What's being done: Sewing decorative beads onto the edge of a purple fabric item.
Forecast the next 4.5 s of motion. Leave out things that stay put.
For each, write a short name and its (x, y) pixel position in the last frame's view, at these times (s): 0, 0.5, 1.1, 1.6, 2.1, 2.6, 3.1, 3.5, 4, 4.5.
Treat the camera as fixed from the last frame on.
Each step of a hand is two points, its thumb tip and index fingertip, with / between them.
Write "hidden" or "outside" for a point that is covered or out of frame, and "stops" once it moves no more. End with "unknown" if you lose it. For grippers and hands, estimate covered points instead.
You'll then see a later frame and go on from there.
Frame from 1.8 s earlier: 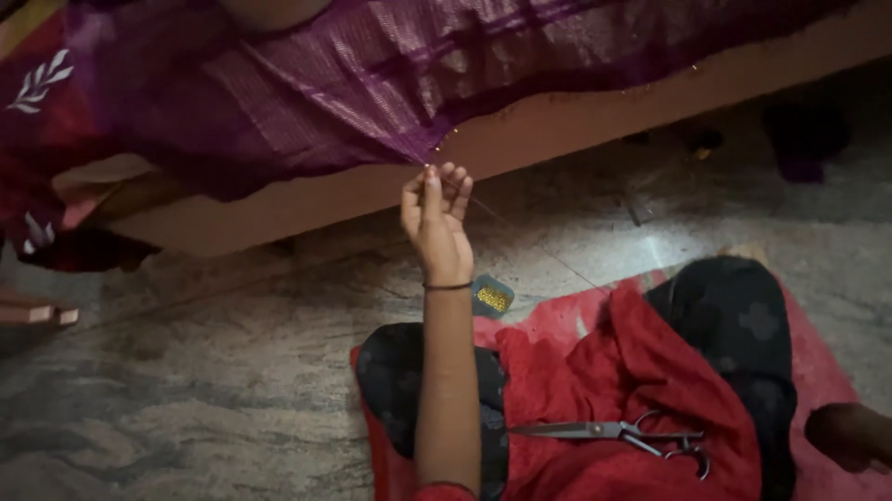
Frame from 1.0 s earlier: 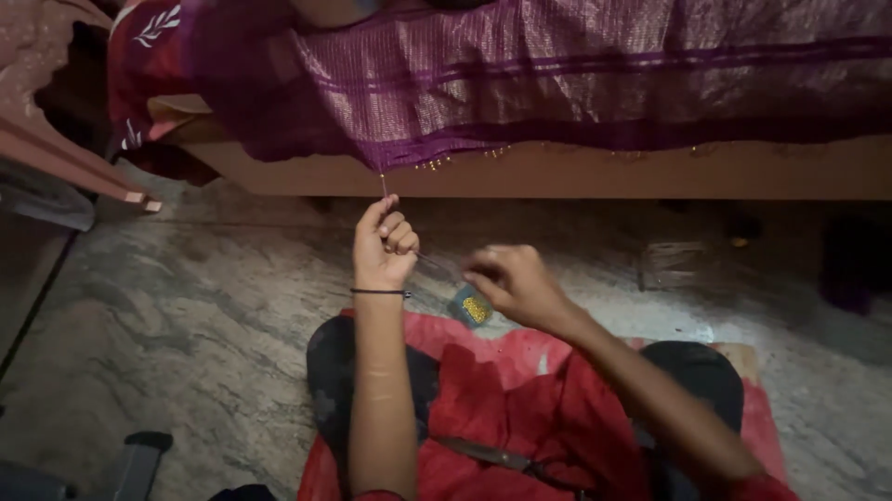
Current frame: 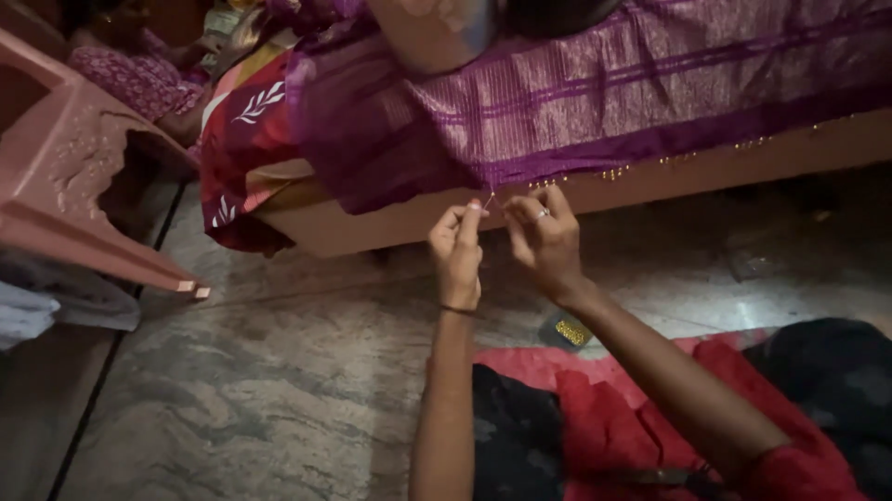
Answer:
needle with purple thread: (491, 206) (471, 196) (484, 193) (485, 201) (491, 222) (486, 223) (478, 200) (496, 204) (485, 200) (489, 216)
purple sari with shiny border: (516, 100) (510, 107) (499, 104) (502, 117) (502, 126) (497, 124) (487, 118) (504, 119) (494, 115) (495, 115)
left hand: (473, 203)/(483, 218) (457, 177)/(480, 198) (477, 197)/(476, 191) (477, 204)/(482, 204) (479, 228)/(479, 230) (472, 233)/(475, 236) (462, 179)/(477, 202) (487, 205)/(486, 200) (476, 198)/(480, 197) (474, 226)/(473, 220)
right hand: (508, 214)/(511, 202) (490, 224)/(477, 206) (493, 184)/(495, 191) (496, 213)/(488, 204) (510, 219)/(508, 220) (508, 217)/(504, 215) (501, 235)/(482, 216) (502, 196)/(498, 197) (496, 209)/(493, 198) (497, 216)/(498, 215)

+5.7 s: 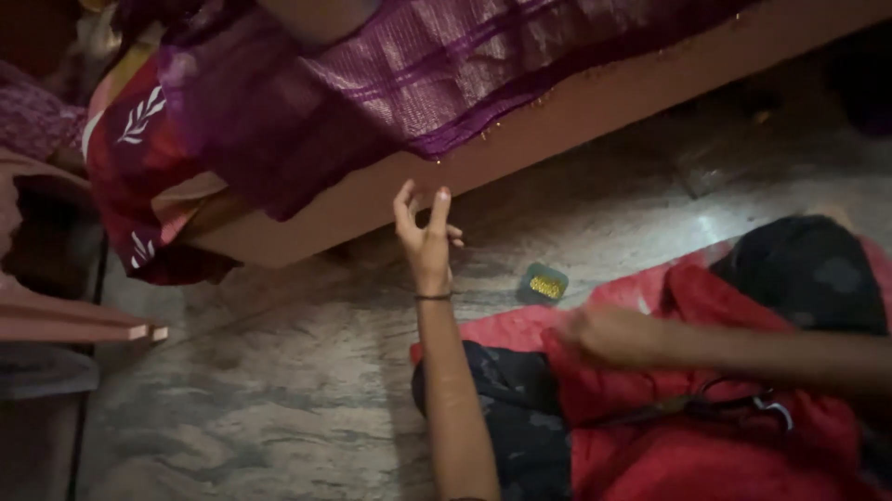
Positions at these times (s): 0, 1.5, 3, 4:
metal scissors with black handles: (683, 405) (608, 254) (654, 349) (689, 399)
purple sari with shiny border: (418, 70) (417, 87) (427, 86) (427, 86)
left hand: (438, 190)/(414, 180) (435, 183)/(439, 183) (447, 203)/(443, 198) (351, 333)/(350, 330)
right hand: (580, 341)/(578, 329) (643, 292)/(654, 283) (691, 388)/(700, 367) (727, 283)/(718, 283)

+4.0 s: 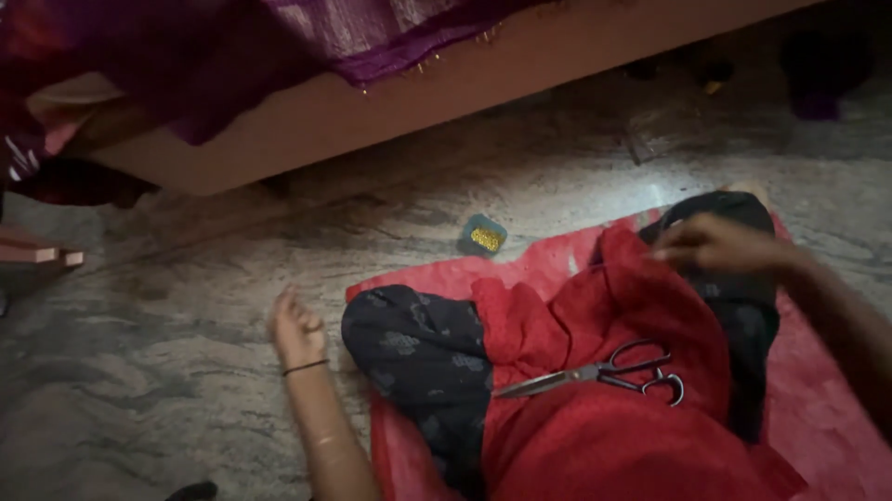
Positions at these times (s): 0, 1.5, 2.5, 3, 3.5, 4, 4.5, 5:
needle with purple thread: (634, 257) (615, 241) (503, 195) (504, 195) (509, 197) (493, 201) (437, 208) (419, 196)
left hand: (293, 291)/(293, 288) (498, 213)/(495, 209) (481, 191)/(503, 174) (484, 193)/(504, 176) (491, 198)/(506, 181) (483, 206)/(489, 192) (433, 214)/(437, 207) (419, 207)/(415, 200)
right hand: (660, 261)/(653, 261) (624, 236)/(624, 233) (524, 207)/(520, 197) (522, 206)/(519, 194) (521, 209)/(520, 197) (500, 207)/(501, 191) (452, 214)/(443, 199) (433, 191)/(432, 188)

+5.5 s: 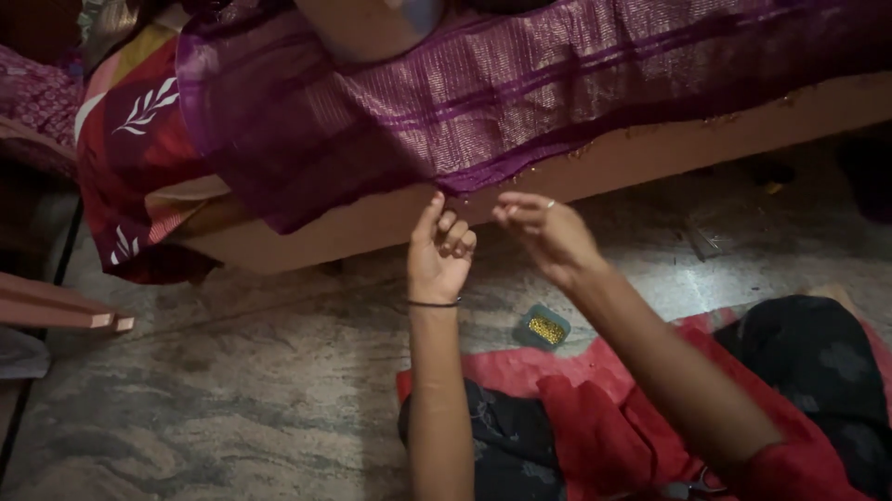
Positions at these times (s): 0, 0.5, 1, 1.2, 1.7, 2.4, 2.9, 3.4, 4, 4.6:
needle with purple thread: (496, 212) (464, 211) (457, 212) (457, 212) (455, 213) (453, 204) (491, 281) (611, 232) (656, 233) (473, 208)
small gold beads: hidden hidden hidden hidden hidden hidden (459, 204) (459, 204) (468, 184) (473, 200)
purple sari with shiny border: (453, 104) (454, 108) (453, 109) (454, 109) (463, 111) (465, 111) (447, 106) (447, 106) (460, 99) (495, 160)
left hand: (437, 201)/(438, 215) (440, 206)/(441, 216) (435, 207)/(437, 215) (434, 208)/(437, 216) (438, 208)/(442, 221) (451, 211)/(456, 212) (470, 266)/(479, 253) (470, 218)/(472, 206) (454, 193)/(457, 184) (462, 214)/(461, 204)
right hand: (512, 211)/(503, 197) (476, 215)/(473, 208) (467, 218)/(465, 213) (465, 218)/(462, 212) (466, 215)/(465, 211) (461, 203)/(463, 185) (558, 343)/(554, 349) (806, 294)/(812, 294) outside (815, 279)/(817, 261)

